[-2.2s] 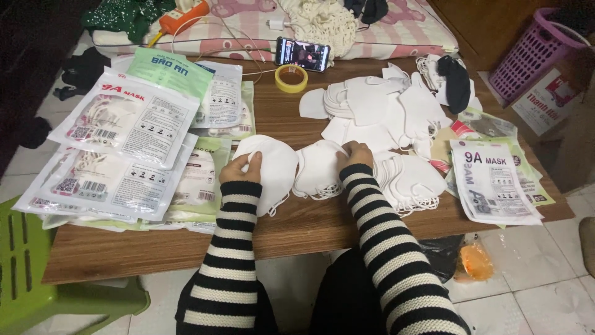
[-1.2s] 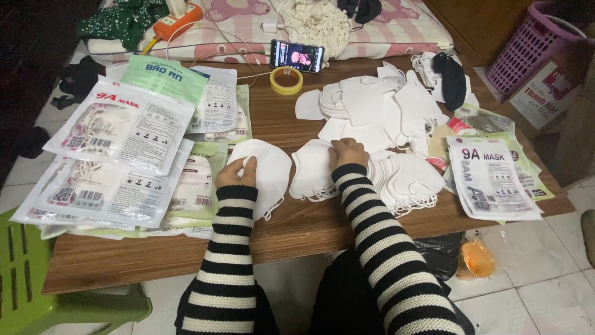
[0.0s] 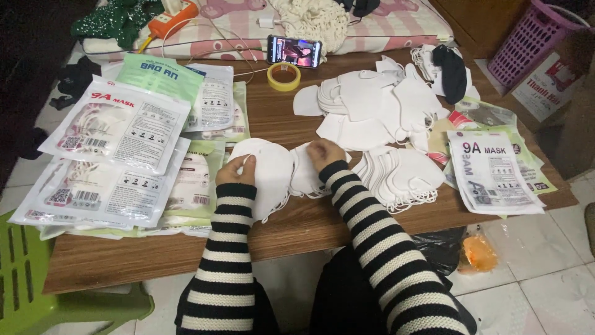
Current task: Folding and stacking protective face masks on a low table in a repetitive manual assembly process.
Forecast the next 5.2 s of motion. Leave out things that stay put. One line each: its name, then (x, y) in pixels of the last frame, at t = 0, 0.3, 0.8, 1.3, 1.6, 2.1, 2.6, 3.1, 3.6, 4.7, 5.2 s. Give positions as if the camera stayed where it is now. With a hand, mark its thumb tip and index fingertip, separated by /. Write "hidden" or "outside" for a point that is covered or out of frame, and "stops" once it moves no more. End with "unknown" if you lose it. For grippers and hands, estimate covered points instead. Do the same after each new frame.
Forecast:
stack of white face masks: (264, 175) (265, 175) (265, 176) (261, 179) (257, 174) (265, 179) (267, 179) (269, 179) (269, 179) (273, 184) (275, 183)
white face mask: (308, 168) (308, 168) (313, 164) (311, 139) (283, 171) hidden hidden hidden hidden hidden hidden
white face mask: hidden hidden hidden hidden hidden (313, 167) (313, 167) (313, 167) (313, 165) (282, 179) hidden
left hand: (250, 156)/(250, 158) (248, 159)/(247, 155) (249, 168)/(257, 162) (248, 168)/(253, 162) (258, 156)/(253, 162) (251, 161)/(254, 168) (252, 162)/(254, 170) (252, 162)/(255, 171) (254, 163)/(257, 171) (257, 162)/(258, 167) (256, 162)/(257, 165)
right hand: (308, 150)/(312, 147) (324, 160)/(341, 142) (324, 161)/(340, 146) (335, 130)/(337, 129) (301, 147)/(302, 145) (324, 155)/(337, 144) (323, 161)/(339, 147) (324, 161)/(337, 150) (330, 157)/(336, 150) (295, 155)/(295, 156) (322, 163)/(335, 149)

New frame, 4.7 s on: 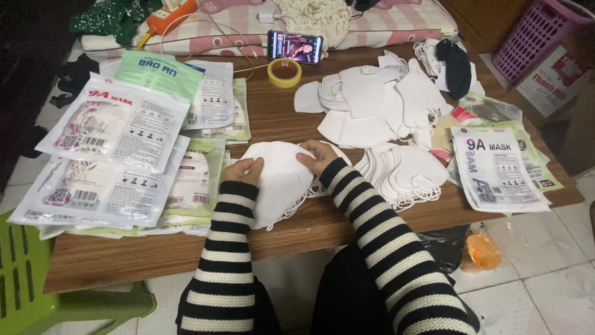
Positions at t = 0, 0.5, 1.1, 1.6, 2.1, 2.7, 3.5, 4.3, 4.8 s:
white face mask: hidden (317, 164) (316, 163) (318, 145) (287, 172) hidden hidden hidden hidden
white face mask: hidden hidden hidden hidden hidden (314, 168) (315, 167) (288, 170) hidden
left hand: (258, 160)/(259, 164) (257, 159)/(259, 162) (256, 161)/(257, 163) (255, 159)/(257, 163) (259, 154)/(263, 157) (249, 155)/(256, 161) (246, 156)/(253, 170) (256, 160)/(258, 162) (252, 158)/(257, 159)
right hand: (297, 152)/(297, 153) (324, 160)/(337, 146) (335, 155)/(338, 144) (345, 133)/(345, 130) (305, 150)/(307, 145) (320, 157)/(329, 149) (332, 152)/(330, 146) (308, 143)/(307, 139) (322, 153)/(330, 148)

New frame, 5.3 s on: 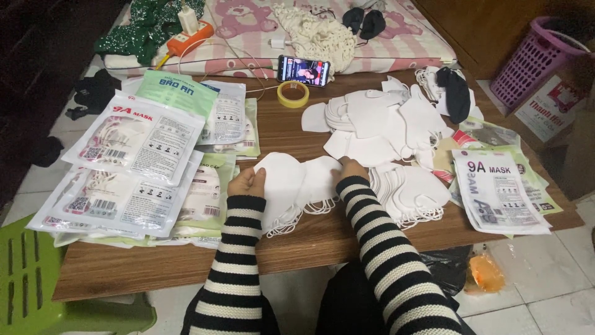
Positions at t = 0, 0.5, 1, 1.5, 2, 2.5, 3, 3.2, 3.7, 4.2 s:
stack of white face masks: (280, 187) (270, 180) (285, 190) (276, 186) (287, 192) (265, 172) (271, 176) (274, 185) (281, 182) (219, 156)
small pile of white face masks: hidden hidden hidden hidden hidden (283, 211) (283, 211) (283, 211) (283, 211) (261, 207)
white face mask: (319, 178) (333, 144) (293, 180) hidden hidden hidden hidden hidden hidden hidden
white face mask: hidden (320, 181) (314, 170) (308, 159) (289, 188) hidden hidden hidden hidden hidden
white face mask: hidden hidden hidden hidden hidden (318, 179) (326, 152) (298, 173) hidden hidden
left hand: (259, 169)/(264, 171) (249, 167)/(253, 171) (261, 168)/(264, 170) (257, 168)/(260, 169) (270, 173)/(271, 173) (241, 163)/(243, 162) (251, 166)/(251, 165) (257, 168)/(257, 166) (257, 169)/(258, 166) (195, 162)/(192, 161)
right hand: (336, 170)/(342, 164) (360, 137)/(363, 134) (313, 159)/(314, 154) (328, 146)/(328, 142) (303, 164)/(304, 162) (335, 176)/(346, 168) (346, 144)/(352, 144) (318, 154)/(324, 150) (298, 163)/(303, 162) (263, 196)/(263, 188)

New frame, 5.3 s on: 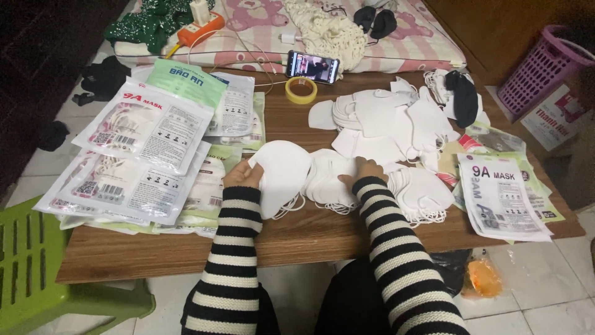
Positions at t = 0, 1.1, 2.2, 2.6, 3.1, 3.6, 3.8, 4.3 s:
stack of white face masks: (281, 175) (289, 178) (282, 181) (280, 178) (277, 177) (294, 196) (293, 200) (293, 164)
small pile of white face masks: (330, 179) (344, 178) stops
white face mask: hidden hidden (326, 174) (326, 174) (328, 174) (297, 192) hidden hidden
left hand: (259, 161)/(258, 160) (270, 170)/(273, 163) (269, 170)/(266, 165) (265, 166)/(263, 162) (264, 166)/(261, 161) (282, 177)/(279, 172) (288, 183)/(286, 175) (283, 171)/(259, 156)
right hand: (342, 174)/(359, 160) (315, 180)/(316, 174) (327, 167)/(335, 156) (336, 176)/(357, 160) (344, 157)/(347, 153) (303, 172)/(306, 165) (296, 188)/(302, 155) (309, 164)/(317, 155)

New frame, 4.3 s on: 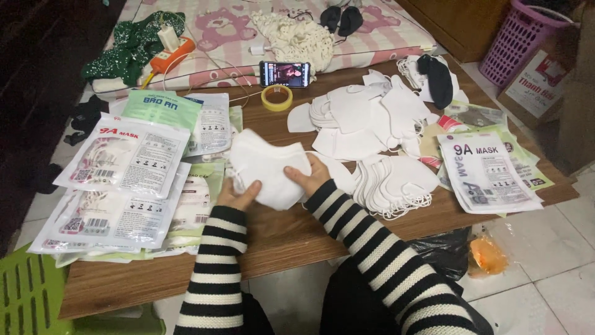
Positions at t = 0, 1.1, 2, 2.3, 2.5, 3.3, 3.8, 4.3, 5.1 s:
stack of white face masks: (270, 170) (266, 213) (270, 215) (273, 218) (275, 226) (282, 215) (288, 237) (296, 237) (285, 262)
left hand: (260, 179)/(238, 167) (271, 224)/(262, 207) (265, 228)/(259, 217) (267, 235)/(258, 222) (269, 234)/(256, 217) (261, 233)/(264, 221) (268, 224)/(271, 212) (264, 230)/(280, 218) (276, 258)/(265, 243)
right hand: (283, 168)/(292, 159) (274, 208)/(276, 205) (287, 208)/(283, 217) (288, 230)/(288, 208) (289, 230)/(289, 214) (290, 236)/(286, 233) (300, 245)/(296, 239) (302, 232)/(303, 215) (303, 269)/(301, 240)

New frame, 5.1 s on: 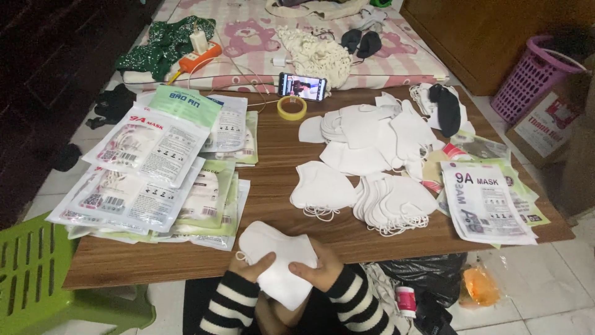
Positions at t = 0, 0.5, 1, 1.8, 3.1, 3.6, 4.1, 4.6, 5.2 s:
left hand: (270, 257)/(261, 241) (270, 248)/(276, 250) (267, 253)/(270, 246) (264, 255)/(268, 243) (261, 254)/(259, 235) (260, 253)/(263, 239) (260, 253)/(262, 238) (260, 254)/(263, 239) (260, 253)/(270, 243)
right hand: (294, 269)/(295, 242) (310, 257)/(305, 229) (312, 268)/(311, 241) (311, 259)/(307, 235) (309, 253)/(306, 227) (311, 250)/(304, 232) (307, 257)/(298, 238) (306, 256)/(303, 231) (302, 260)/(298, 239)

